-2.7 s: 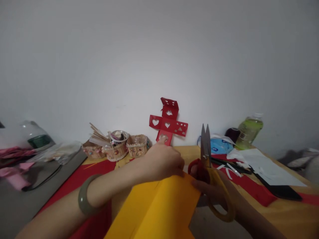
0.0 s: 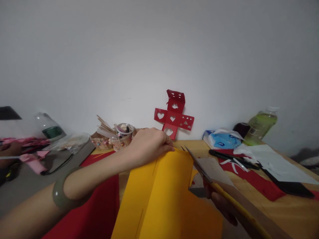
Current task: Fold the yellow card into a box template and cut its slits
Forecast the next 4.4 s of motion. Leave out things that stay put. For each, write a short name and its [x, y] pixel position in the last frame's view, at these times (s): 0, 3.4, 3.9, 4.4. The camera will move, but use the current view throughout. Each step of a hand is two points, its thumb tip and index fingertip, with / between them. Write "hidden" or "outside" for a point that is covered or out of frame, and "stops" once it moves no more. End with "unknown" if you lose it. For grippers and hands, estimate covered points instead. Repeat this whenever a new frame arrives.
large creased yellow card: [164, 198] [175, 200] [183, 168] [208, 138]
scissors with red and yellow handles: [208, 181] [210, 157] [253, 156] [278, 179]
left hand: [172, 146]/[169, 150] [177, 147]/[183, 150] [154, 147]/[156, 143] [173, 172]/[178, 167]
right hand: [200, 190]/[198, 192] [194, 163]/[198, 165] [223, 152]/[229, 160] [234, 159]/[232, 163]

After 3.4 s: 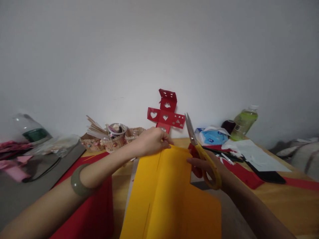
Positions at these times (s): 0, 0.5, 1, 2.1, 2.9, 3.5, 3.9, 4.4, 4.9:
large creased yellow card: [167, 196] [175, 165] [197, 135] [153, 124] [160, 132] [160, 132] [161, 133] [161, 132] [151, 127]
scissors with red and yellow handles: [199, 153] [236, 150] [255, 168] [188, 180] [185, 175] [185, 173] [185, 173] [185, 173] [217, 176]
left hand: [169, 145]/[175, 148] [147, 146]/[149, 142] [165, 169]/[170, 164] [153, 142]/[148, 132] [160, 150]/[164, 143] [159, 149]/[160, 142] [159, 149]/[158, 142] [158, 149]/[156, 141] [151, 143]/[145, 134]
right hand: [185, 159]/[188, 161] [210, 147]/[216, 155] [220, 153]/[219, 157] [183, 186]/[180, 193] [184, 179]/[179, 190] [185, 180]/[183, 202] [180, 182]/[190, 212] [179, 179]/[176, 189] [200, 178]/[197, 183]

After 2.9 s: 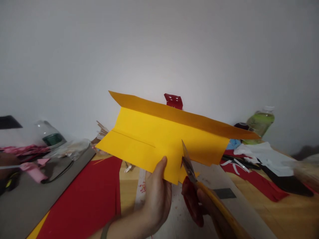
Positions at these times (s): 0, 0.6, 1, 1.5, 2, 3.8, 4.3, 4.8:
large creased yellow card: [167, 137] [167, 137] [167, 138] [167, 137] [157, 132] [192, 131] [190, 131] [188, 134]
scissors with red and yellow handles: [194, 183] [194, 180] [194, 181] [194, 180] [231, 186] hidden hidden hidden
left hand: [167, 155]/[171, 148] [166, 155]/[167, 147] [166, 155]/[165, 147] [165, 155]/[163, 146] [158, 148]/[152, 139] [174, 156]/[179, 154] [180, 156]/[182, 158] [179, 159]/[179, 160]
right hand: [193, 187]/[188, 199] [194, 188]/[193, 213] [189, 190]/[202, 224] [188, 186]/[185, 197] [210, 187]/[208, 192] [208, 171]/[217, 160] [205, 170]/[206, 168] [208, 170]/[214, 160]

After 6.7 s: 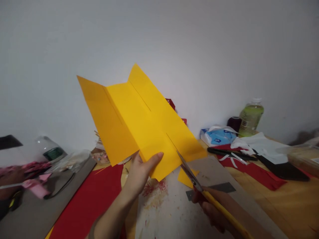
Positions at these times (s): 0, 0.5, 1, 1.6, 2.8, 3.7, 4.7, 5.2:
large creased yellow card: [141, 125] [141, 125] [138, 123] [138, 122] [140, 121] [119, 129] [127, 129] [135, 127]
scissors with red and yellow handles: [198, 187] [200, 186] [200, 185] [201, 184] [202, 185] [200, 183] [200, 183] [230, 175]
right hand: [195, 199]/[197, 207] [194, 197]/[197, 204] [194, 197]/[198, 203] [193, 200]/[201, 203] [194, 201]/[205, 206] [195, 191]/[193, 199] [192, 197]/[194, 198] [197, 175]/[202, 172]

